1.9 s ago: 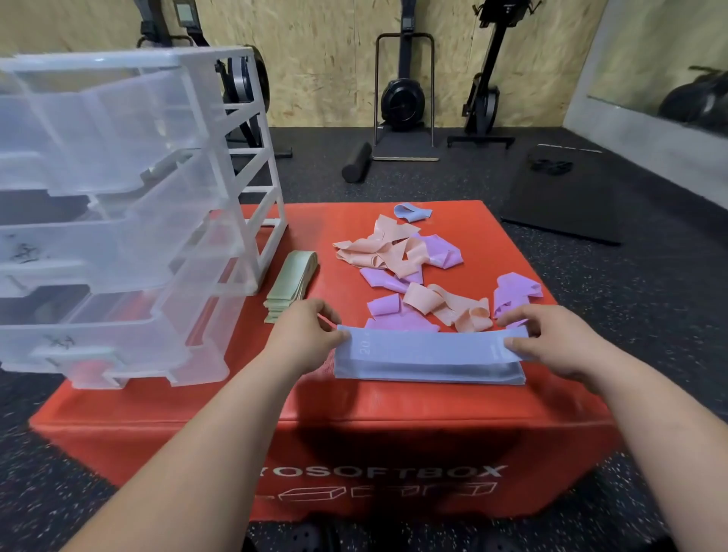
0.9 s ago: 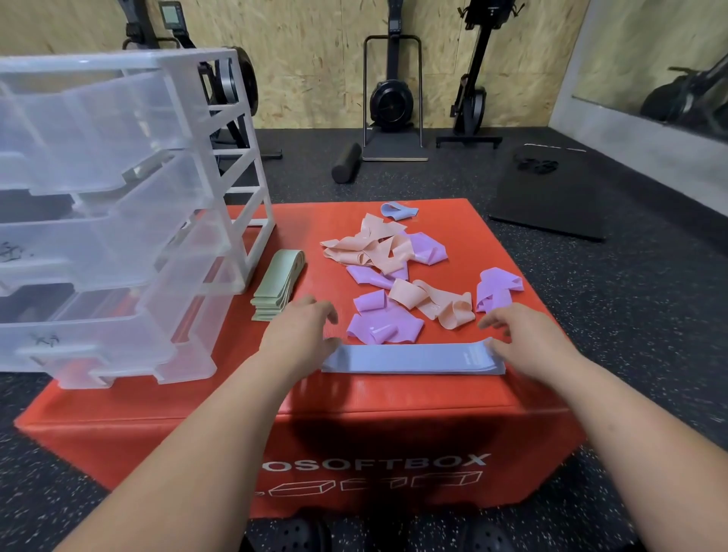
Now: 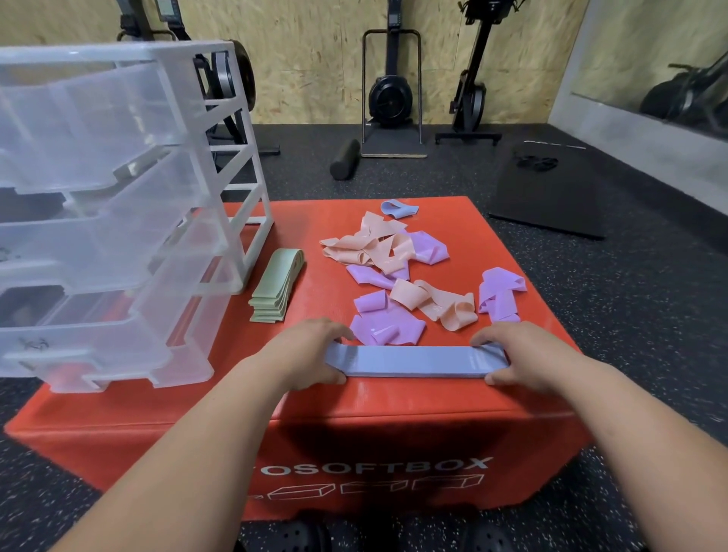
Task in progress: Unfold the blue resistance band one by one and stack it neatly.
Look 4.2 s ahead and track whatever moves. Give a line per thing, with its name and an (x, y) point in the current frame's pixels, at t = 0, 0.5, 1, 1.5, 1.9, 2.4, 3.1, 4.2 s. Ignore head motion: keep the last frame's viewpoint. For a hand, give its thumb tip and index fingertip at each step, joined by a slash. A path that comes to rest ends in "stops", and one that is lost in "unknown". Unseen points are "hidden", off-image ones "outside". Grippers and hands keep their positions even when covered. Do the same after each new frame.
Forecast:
blue resistance band: (398, 208) (398, 208) (398, 208) (398, 208) (412, 217) (426, 220) (416, 299) (420, 334)
left hand: (347, 380)/(354, 335) (371, 311)/(361, 282) (377, 288)/(364, 259) (373, 283)/(361, 257) (371, 280)/(360, 256) (401, 260)/(392, 238) (400, 277)/(404, 275) (326, 319)/(324, 320)
right hand: (484, 384)/(470, 343) (437, 308)/(437, 280) (397, 237)/(402, 222) (383, 217)/(393, 225) (419, 211)/(417, 204) (437, 204)/(434, 189) (422, 300)/(421, 286) (494, 336)/(483, 321)

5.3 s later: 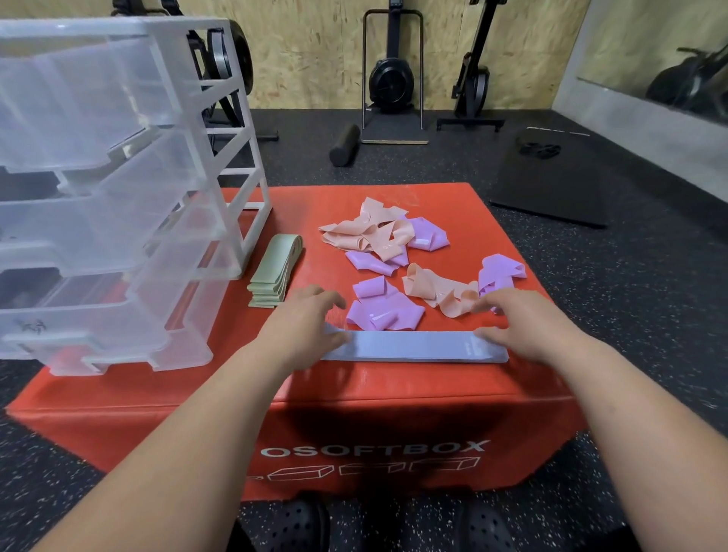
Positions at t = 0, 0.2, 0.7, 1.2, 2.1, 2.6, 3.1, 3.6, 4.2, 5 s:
stack of blue resistance bands: (414, 351) (414, 351) (415, 346) (421, 346) (440, 346) (428, 343) (392, 329) (348, 332) (341, 341) (345, 342)
left hand: (344, 336)/(343, 307) (348, 369)/(356, 318) (345, 365)/(353, 322) (360, 356)/(364, 316) (390, 359)/(395, 338) (416, 307)/(423, 314) (380, 315)/(380, 321) (311, 313)/(309, 307) (302, 327)/(302, 303) (326, 354)/(330, 320)
right hand: (478, 338)/(471, 311) (475, 370)/(461, 325) (485, 367)/(468, 329) (486, 335)/(489, 314) (498, 352)/(502, 348) (454, 305)/(460, 285) (397, 347)/(403, 290) (370, 352)/(368, 305) (357, 356)/(352, 319) (363, 342)/(378, 326)

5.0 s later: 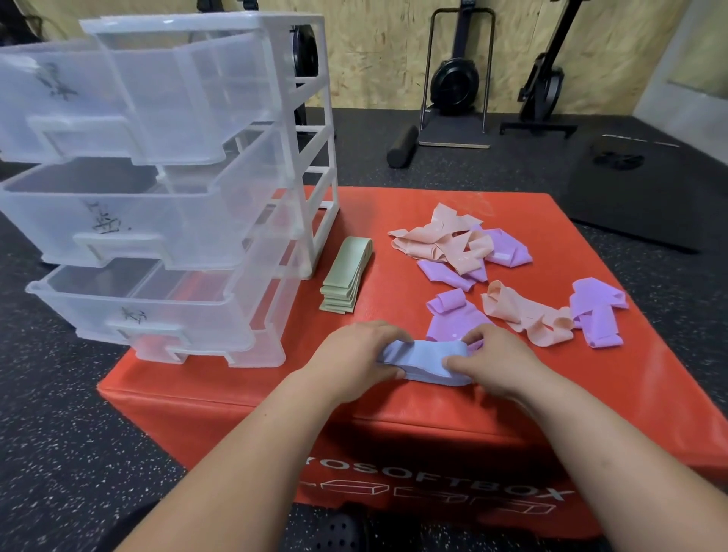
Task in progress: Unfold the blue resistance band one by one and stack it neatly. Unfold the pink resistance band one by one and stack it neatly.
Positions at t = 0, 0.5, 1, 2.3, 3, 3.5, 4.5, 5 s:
stack of blue resistance bands: (427, 361) (421, 354) (407, 285) (401, 272) (406, 264) (397, 279) stops
pink resistance band: hidden hidden hidden hidden hidden hidden (565, 382) (552, 395)
pink resistance band: (442, 246) (442, 246) (442, 246) (433, 242) (429, 245) (493, 251) (557, 262) (557, 262)
purple resistance band: (449, 274) (449, 274) (449, 274) (449, 274) (449, 274) (476, 277) (488, 281) (488, 281)
left hand: (405, 372)/(409, 335) (410, 379)/(405, 337) (407, 295)/(383, 285) (404, 286)/(394, 270) (417, 274)/(409, 253) (440, 278)/(437, 253) (547, 343)/(540, 317) (500, 352)/(498, 353)
right hand: (445, 363)/(460, 346) (437, 354)/(451, 333) (424, 268)/(419, 234) (443, 259)/(436, 247) (430, 256)/(425, 254) (529, 254)/(519, 247) (578, 328)/(578, 316) (577, 384)/(570, 385)

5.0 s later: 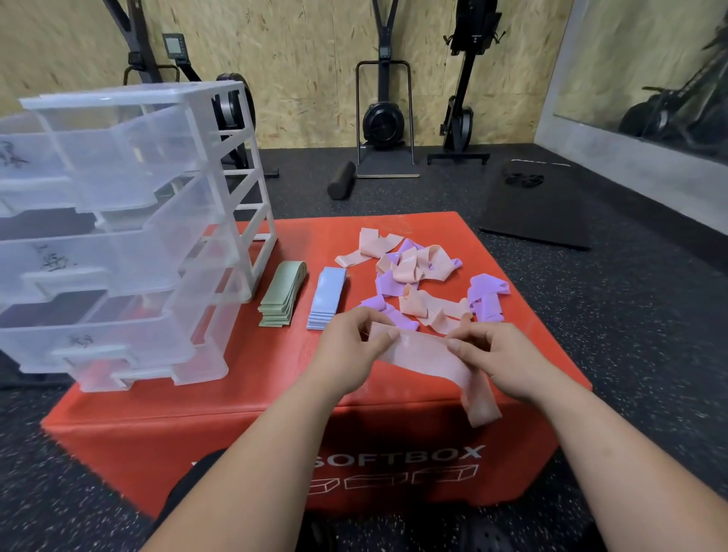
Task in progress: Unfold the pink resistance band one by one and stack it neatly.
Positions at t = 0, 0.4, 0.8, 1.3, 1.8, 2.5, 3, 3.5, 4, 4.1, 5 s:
pink resistance band: (432, 356) (425, 358) (418, 354) (420, 361) (425, 341) (393, 332) (426, 360) (424, 373) stops
pink resistance band: (435, 308) (435, 308) (435, 308) (435, 308) (435, 308) (435, 308) (435, 308) (435, 308) (435, 308) (435, 308) (409, 300)
left hand: (393, 330)/(391, 331) (377, 321)/(378, 317) (341, 330)/(338, 330) (373, 349)/(372, 331) (423, 329)/(420, 325) (357, 289)/(358, 293) (340, 355)/(335, 358) (345, 374)/(333, 371) (375, 337)/(367, 337) (385, 334)/(376, 335) (396, 290)/(405, 304)
right hand: (449, 346)/(445, 348) (440, 379)/(434, 357) (485, 374)/(476, 355) (459, 330)/(457, 321) (432, 345)/(428, 331) (432, 375)/(428, 362) (482, 364)/(476, 349) (485, 371)/(487, 353) (454, 321)/(448, 306) (444, 322)/(435, 306) (407, 306)/(404, 296)

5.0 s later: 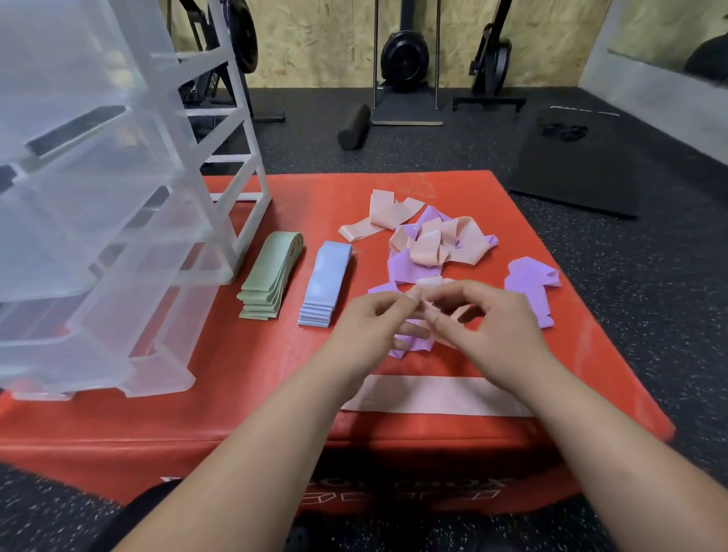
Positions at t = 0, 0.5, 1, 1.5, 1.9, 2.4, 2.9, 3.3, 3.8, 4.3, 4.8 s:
pink resistance band: (432, 305) (425, 332) (427, 299) (433, 304) (442, 306) (446, 373) (445, 391) (445, 391) (446, 393) (451, 398) (451, 398)
left hand: (415, 292)/(427, 310) (411, 318)/(416, 319) (363, 275)/(369, 277) (335, 273)/(337, 277) (342, 285)/(344, 288) (342, 346)/(342, 336) (343, 373)/(340, 360) (351, 410)/(360, 365) (354, 416)/(362, 365) (405, 342)/(399, 312) (403, 311)/(408, 297)
right hand: (430, 315)/(427, 301) (422, 331)/(409, 301) (475, 315)/(472, 299) (518, 311)/(528, 317) (539, 323)/(543, 312) (561, 371)/(550, 346) (559, 403)/(550, 380) (555, 429)/(536, 380) (550, 427)/(536, 389) (477, 329)/(471, 304) (423, 285)/(424, 254)

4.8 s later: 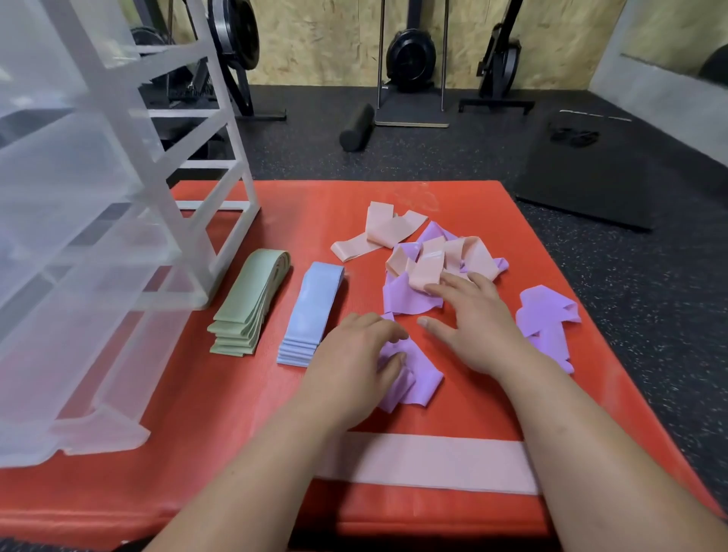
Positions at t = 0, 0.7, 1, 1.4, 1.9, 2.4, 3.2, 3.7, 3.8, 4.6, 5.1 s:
pink resistance band: (427, 267) (464, 308) (471, 322) (474, 324) (449, 359) (435, 345) (458, 387) (446, 444) (447, 445) (457, 452) (453, 451)
left hand: (398, 354)/(404, 336) (390, 350)/(397, 339) (420, 346)/(421, 326) (434, 345)/(435, 326) (427, 352)/(443, 322) (402, 318)/(403, 319) (328, 370)/(330, 377) (326, 423)/(317, 423) (326, 424)/(319, 422) (355, 486)/(368, 417) (379, 463)/(375, 412)
right hand: (423, 319)/(425, 282) (479, 314)/(472, 294) (495, 296)/(493, 285) (515, 295)/(512, 287) (460, 361)/(448, 322) (468, 372)/(464, 356) (571, 406)/(574, 380) (557, 457)/(559, 423) (558, 461)/(561, 429) (566, 516)/(539, 446) (543, 481)/(533, 433)

